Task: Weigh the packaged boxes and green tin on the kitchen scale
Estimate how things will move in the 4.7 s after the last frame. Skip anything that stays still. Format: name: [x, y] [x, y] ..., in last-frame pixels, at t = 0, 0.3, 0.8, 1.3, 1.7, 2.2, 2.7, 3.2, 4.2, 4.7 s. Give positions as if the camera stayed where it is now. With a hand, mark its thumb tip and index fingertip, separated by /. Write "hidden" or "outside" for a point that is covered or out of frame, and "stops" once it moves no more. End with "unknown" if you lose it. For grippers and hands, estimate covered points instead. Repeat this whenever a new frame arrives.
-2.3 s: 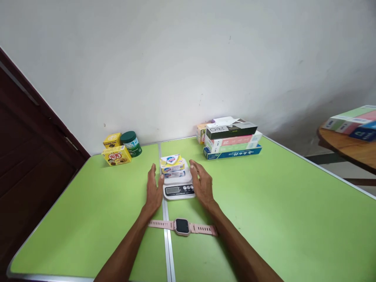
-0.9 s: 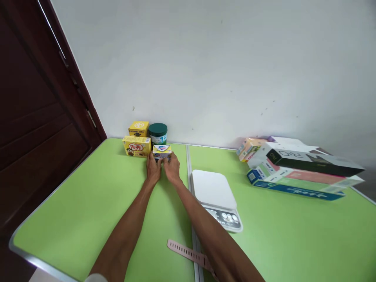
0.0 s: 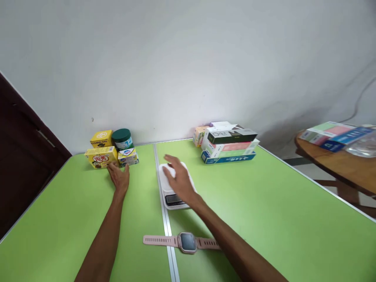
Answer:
black and white toothpaste box: [233, 136] [233, 136] [235, 133] [183, 162] [175, 173] [175, 173] [173, 174] [108, 180] [106, 175] [106, 175]
left hand: [127, 164]/[117, 161] [156, 160]/[146, 152] [230, 136]/[209, 130] [170, 171]/[158, 159] [146, 180]/[142, 171] [138, 179]/[134, 173] [160, 190]/[149, 174] [101, 184]/[91, 180] [109, 179]/[92, 175] [227, 153]/[205, 140]
right hand: [164, 167]/[162, 157] [252, 158]/[258, 151] [266, 132]/[255, 129] [212, 164]/[203, 154] [208, 174]/[201, 170] [209, 175]/[202, 173] [193, 181]/[190, 170] [116, 182]/[123, 173] [233, 149]/[234, 140] [264, 137]/[256, 136]

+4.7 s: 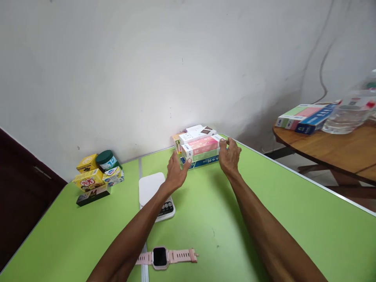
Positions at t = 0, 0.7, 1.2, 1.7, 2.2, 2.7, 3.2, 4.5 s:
pink toothpaste box: [201, 145] [166, 162] [151, 184] [151, 184] [138, 188] [85, 200] [85, 196] [85, 196]
light green toothpaste box: [204, 156] [204, 156] [204, 156] [204, 156] [204, 156] [204, 156] [204, 156] [196, 154]
left hand: [189, 160]/[175, 150] [151, 174]/[149, 164] [124, 199]/[124, 190] [124, 202]/[122, 191] [120, 205]/[119, 191] [78, 202]/[72, 202] unknown
right hand: [223, 138]/[222, 137] [187, 163]/[187, 157] [176, 184]/[177, 180] [175, 187]/[176, 180] [152, 193]/[157, 183] [89, 199]/[99, 190] [95, 204]/[105, 187] [220, 153]/[214, 149]

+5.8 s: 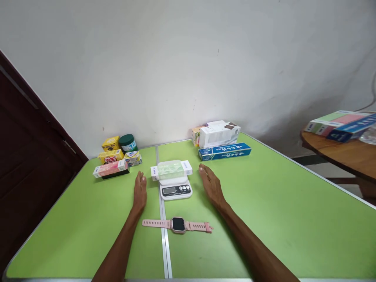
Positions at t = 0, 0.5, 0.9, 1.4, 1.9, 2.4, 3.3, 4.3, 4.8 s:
light green toothpaste box: [172, 169] [155, 168] [109, 166] [105, 165] stops
blue toothpaste box: [225, 152] [225, 152] [225, 152] [225, 152] [225, 152] [225, 149] [168, 166] [167, 169] [123, 160]
left hand: [143, 176]/[140, 171] [139, 176]/[134, 167] [94, 170]/[92, 167] [96, 169]/[85, 169] [179, 170]/[167, 157] [216, 147]/[197, 145] [151, 168]/[141, 163] [147, 178]/[140, 171] [107, 167]/[103, 164]
right hand: [200, 168]/[198, 165] [172, 175]/[172, 165] unknown

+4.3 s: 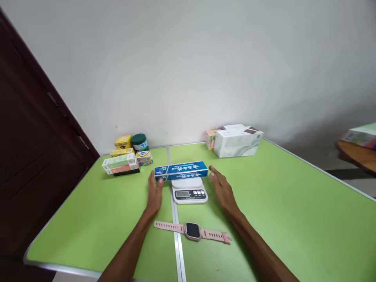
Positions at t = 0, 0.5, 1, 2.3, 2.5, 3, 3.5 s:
blue toothpaste box: [181, 171] [137, 159] [120, 154] stops
large white carton: [237, 142] [237, 142] [237, 142] [240, 141] [238, 144] [219, 154] [188, 163]
left hand: [161, 178]/[153, 171] [122, 164]/[117, 161] [105, 157]/[103, 157] [233, 148]/[215, 139] unknown
right hand: [212, 174]/[208, 167] [159, 160]/[160, 154] [131, 155]/[134, 150] [266, 138]/[254, 141] [269, 144]/[254, 147] [242, 163]/[229, 163] [218, 168]/[209, 164]

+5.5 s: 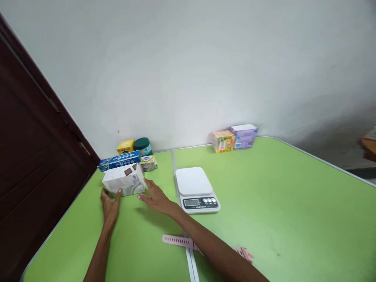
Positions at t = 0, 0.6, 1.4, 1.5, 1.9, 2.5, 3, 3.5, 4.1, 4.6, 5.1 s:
orange tissue pack: [223, 141] [223, 141] [225, 142] [227, 145] [222, 153] [191, 171] [191, 171] [191, 171] [184, 172] [117, 200] [112, 202]
left hand: [121, 188]/[107, 184] [209, 158]/[191, 140] [230, 145]/[219, 137] [229, 149]/[219, 140] [226, 160]/[214, 146] [181, 167]/[174, 158] [161, 174]/[161, 176] [168, 179]/[161, 174] [188, 179]/[178, 165] [122, 206]/[115, 190] [113, 205]/[101, 192]
right hand: [138, 195]/[138, 179] [245, 160]/[245, 156] [231, 147]/[233, 142] [232, 151]/[232, 146] [232, 166]/[231, 158] [217, 178]/[214, 171] [222, 181]/[218, 176] [219, 176]/[218, 165] [188, 175]/[188, 162] [118, 206]/[121, 185] [115, 215]/[117, 191]

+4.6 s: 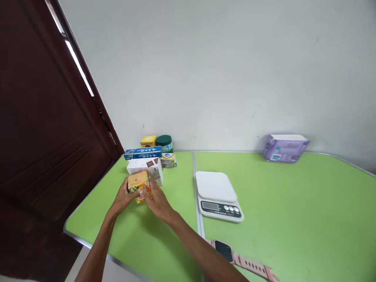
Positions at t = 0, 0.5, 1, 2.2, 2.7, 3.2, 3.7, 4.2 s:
purple and white pack: [286, 148] [286, 148] [286, 148] [305, 158] [238, 170] [215, 177] stops
left hand: [144, 191]/[138, 177] [135, 189]/[125, 176] [236, 177]/[221, 155] unknown
right hand: [141, 190]/[145, 174] [137, 198]/[139, 178] [280, 185]/[278, 177] [311, 172]/[306, 164] [251, 187]/[247, 174] [238, 191]/[234, 181] [246, 192]/[241, 185] [234, 192]/[238, 178]

